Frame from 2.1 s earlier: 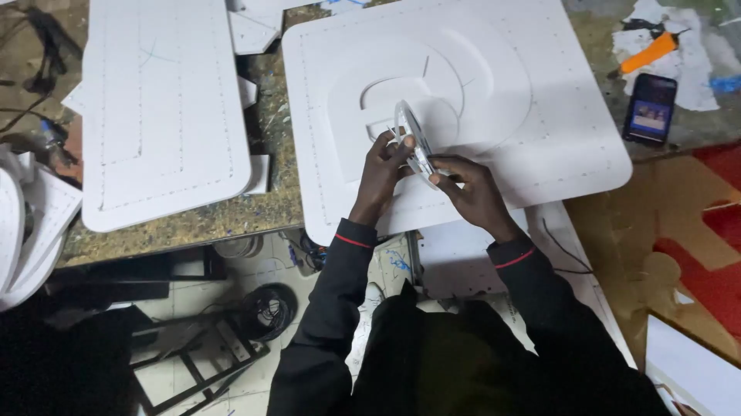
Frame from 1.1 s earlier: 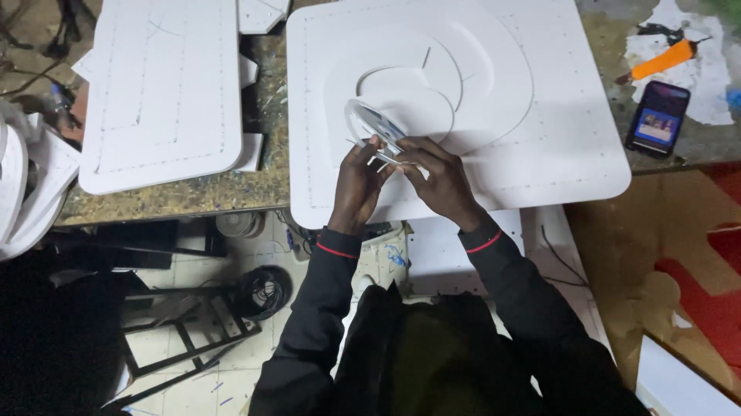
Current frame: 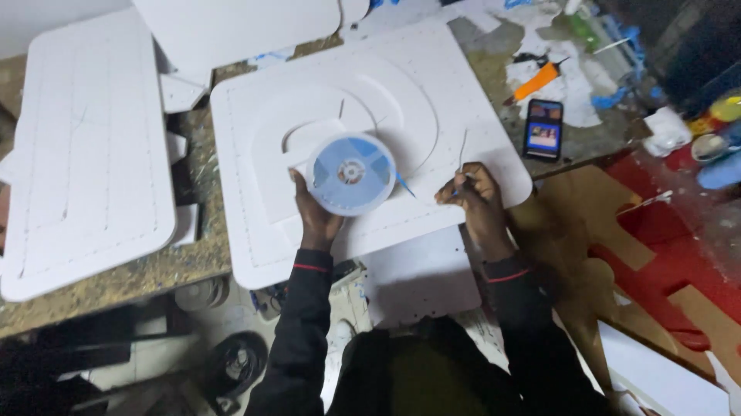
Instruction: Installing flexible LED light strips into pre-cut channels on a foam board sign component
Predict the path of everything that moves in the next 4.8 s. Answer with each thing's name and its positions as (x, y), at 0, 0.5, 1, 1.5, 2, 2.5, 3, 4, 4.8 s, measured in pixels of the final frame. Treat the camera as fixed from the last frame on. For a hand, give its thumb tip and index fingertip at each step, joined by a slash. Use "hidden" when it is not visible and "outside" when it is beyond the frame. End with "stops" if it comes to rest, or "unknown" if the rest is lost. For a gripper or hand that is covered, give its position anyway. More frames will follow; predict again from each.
blue and white LED strip reel: (351, 173) (305, 183) (286, 192) (360, 155) (337, 210) (240, 248) (323, 189) (373, 138) (312, 140)
flexible LED strip with blue backing: (408, 188) (366, 193) (350, 215) (412, 174) (396, 129) (285, 152) (265, 125) (246, 149) (234, 189)
left hand: (290, 166)/(328, 154) (293, 186)/(290, 178) (273, 190)/(267, 178) (356, 152)/(344, 132) (341, 201)/(337, 172) (230, 236)/(222, 210) (313, 176)/(310, 152) (248, 179)/(248, 194) (311, 149)/(294, 141)
right hand: (458, 174)/(460, 174) (385, 173)/(384, 176) (364, 166)/(368, 155) (405, 182)/(410, 192) (461, 96)/(453, 105) (333, 105)/(327, 110) (350, 139)/(336, 158) (372, 152)/(376, 141) (316, 187)/(320, 179)

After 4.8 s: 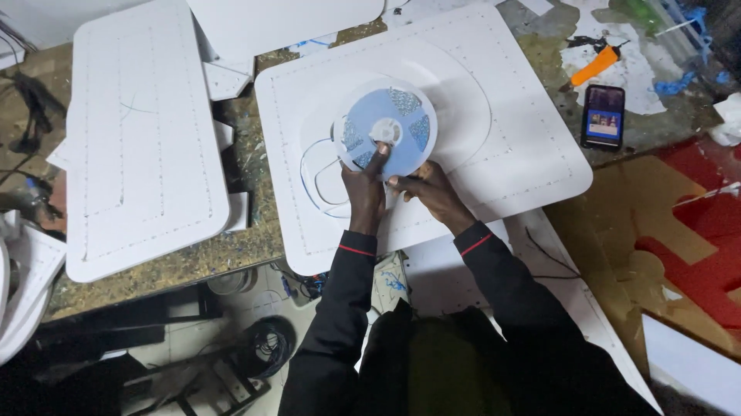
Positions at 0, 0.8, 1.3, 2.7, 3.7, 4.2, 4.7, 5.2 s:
blue and white LED strip reel: (386, 129) (324, 136) (339, 146) (448, 124) (554, 88) (552, 93) (454, 110) (356, 139)
flexible LED strip with blue backing: (306, 179) (413, 172) (409, 214) (447, 198) (453, 133) (448, 140) (366, 161) (390, 177)
left hand: (388, 139)/(365, 131) (317, 144)/(302, 139) (324, 146)/(311, 141) (449, 124)/(431, 111) (554, 85)/(536, 82) (553, 87)/(532, 86) (450, 115)/(419, 104) (350, 141)/(314, 101)
right hand: (388, 178)/(389, 169) (443, 157)/(440, 134) (385, 177)/(373, 165) (488, 134)/(488, 110) (612, 103)/(618, 78) (624, 83)/(622, 67) (494, 89)/(485, 84) (410, 110)/(409, 116)

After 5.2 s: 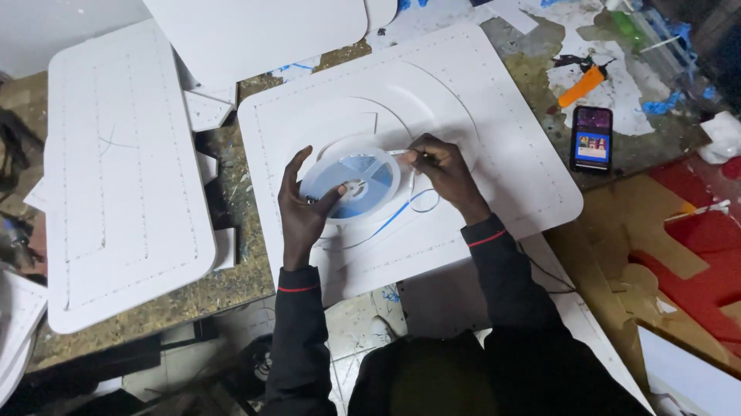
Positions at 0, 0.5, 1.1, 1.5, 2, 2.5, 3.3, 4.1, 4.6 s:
blue and white LED strip reel: (351, 186) (356, 177) (338, 183) (351, 163) (336, 166) (375, 179) (374, 150) (374, 174) (392, 150)
flexible LED strip with blue backing: (388, 222) (404, 203) (411, 209) (405, 211) (415, 196) (419, 201) (414, 213) stops
left hand: (345, 189)/(306, 149) (333, 190)/(336, 162) (322, 196)/(315, 166) (335, 184)/(312, 159) (329, 165)/(303, 153) (373, 184)/(353, 163) (375, 174)/(348, 151) (364, 169)/(338, 147) (369, 169)/(357, 145)
right hand: (406, 153)/(405, 159) (418, 169)/(411, 138) (378, 176)/(369, 173) (401, 163)/(393, 162) (440, 150)/(431, 143) (427, 171)/(440, 117) (420, 162)/(415, 166) (430, 173)/(430, 122) (430, 165)/(438, 166)

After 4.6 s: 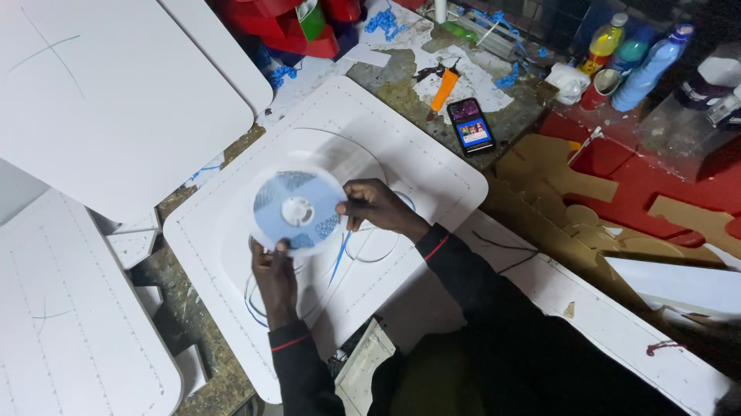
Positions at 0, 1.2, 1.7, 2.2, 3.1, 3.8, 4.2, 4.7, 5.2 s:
blue and white LED strip reel: (298, 210) (287, 222) (282, 222) (372, 166) (369, 163) (281, 240) (327, 147) (346, 142) (346, 142)
flexible LED strip with blue backing: (340, 254) (339, 257) (344, 239) (340, 250) (316, 259) (348, 225) (345, 246) (340, 248) (354, 229)
left hand: (283, 235)/(267, 219) (282, 241)/(259, 223) (270, 223)/(246, 224) (361, 168)/(344, 171) (357, 166)/(337, 169) (315, 269)/(309, 252) (308, 254)/(299, 242) (276, 280)/(272, 259) (274, 264)/(273, 263)
right hand: (335, 208)/(344, 205) (331, 211)/(329, 211) (382, 180)/(377, 178) (473, 117)/(463, 100) (396, 162)/(386, 153) (316, 251)/(322, 251) (343, 161)/(348, 157) (342, 223)/(333, 211) (316, 272)/(306, 268)

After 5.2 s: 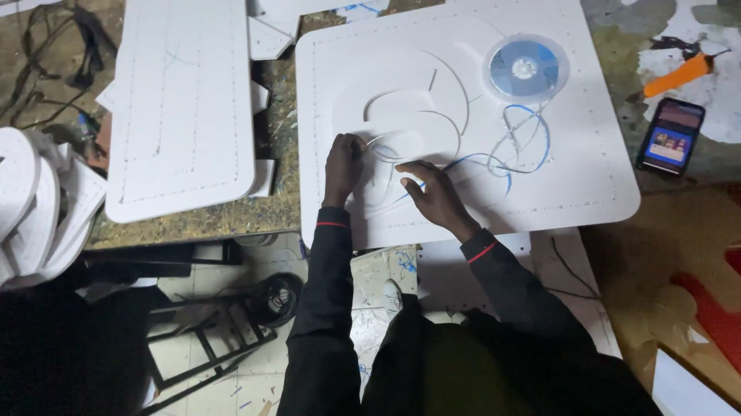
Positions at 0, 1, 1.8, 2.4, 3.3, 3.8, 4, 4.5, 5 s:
flexible LED strip with blue backing: (457, 164) (444, 179) (432, 161) (441, 158) (428, 156) (473, 147) (458, 154) (422, 172) (435, 156)
left hand: (363, 146)/(362, 145) (417, 174)/(426, 164) (430, 176)/(436, 169) (441, 177)/(447, 172) (431, 173)/(438, 170) (482, 165)/(492, 159) (462, 170)/(471, 167) (349, 189)/(358, 185) (365, 172)/(375, 170)
right hand: (401, 179)/(395, 170) (420, 179)/(413, 174) (441, 176)/(435, 174) (453, 173)/(447, 172) (443, 171)/(436, 172) (496, 163)/(490, 159) (477, 165)/(466, 163) (357, 185)/(354, 187) (377, 172)/(371, 171)

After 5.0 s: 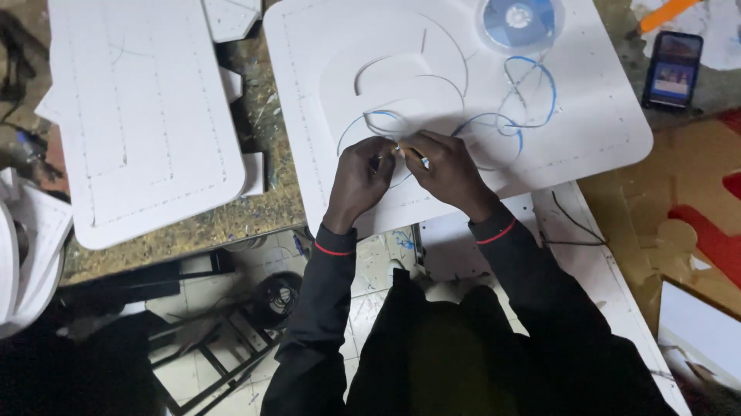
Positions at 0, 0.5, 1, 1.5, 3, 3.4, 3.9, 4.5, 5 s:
flexible LED strip with blue backing: (469, 124) (483, 127) (493, 116) (454, 130) (495, 110) (498, 111) (516, 111) (507, 108) (488, 125)
white foam letter a: (380, 72) (380, 72) (380, 72) (380, 72) (395, 61) (404, 81) (416, 95) stops
left hand: (391, 152)/(401, 149) (458, 140)/(470, 135) (433, 135)/(427, 135) (396, 107)/(392, 101) (346, 93)/(347, 75) (392, 135)/(392, 143) (444, 142)/(442, 131) (424, 135)/(433, 126) (400, 149)/(406, 161)
right hand: (405, 151)/(399, 150) (514, 127)/(512, 124) (553, 83)/(546, 56) (477, 101)/(468, 96) (529, 91)/(516, 89) (514, 103)/(502, 109) (453, 124)/(450, 146) (430, 133)/(426, 155) (466, 141)/(477, 127)

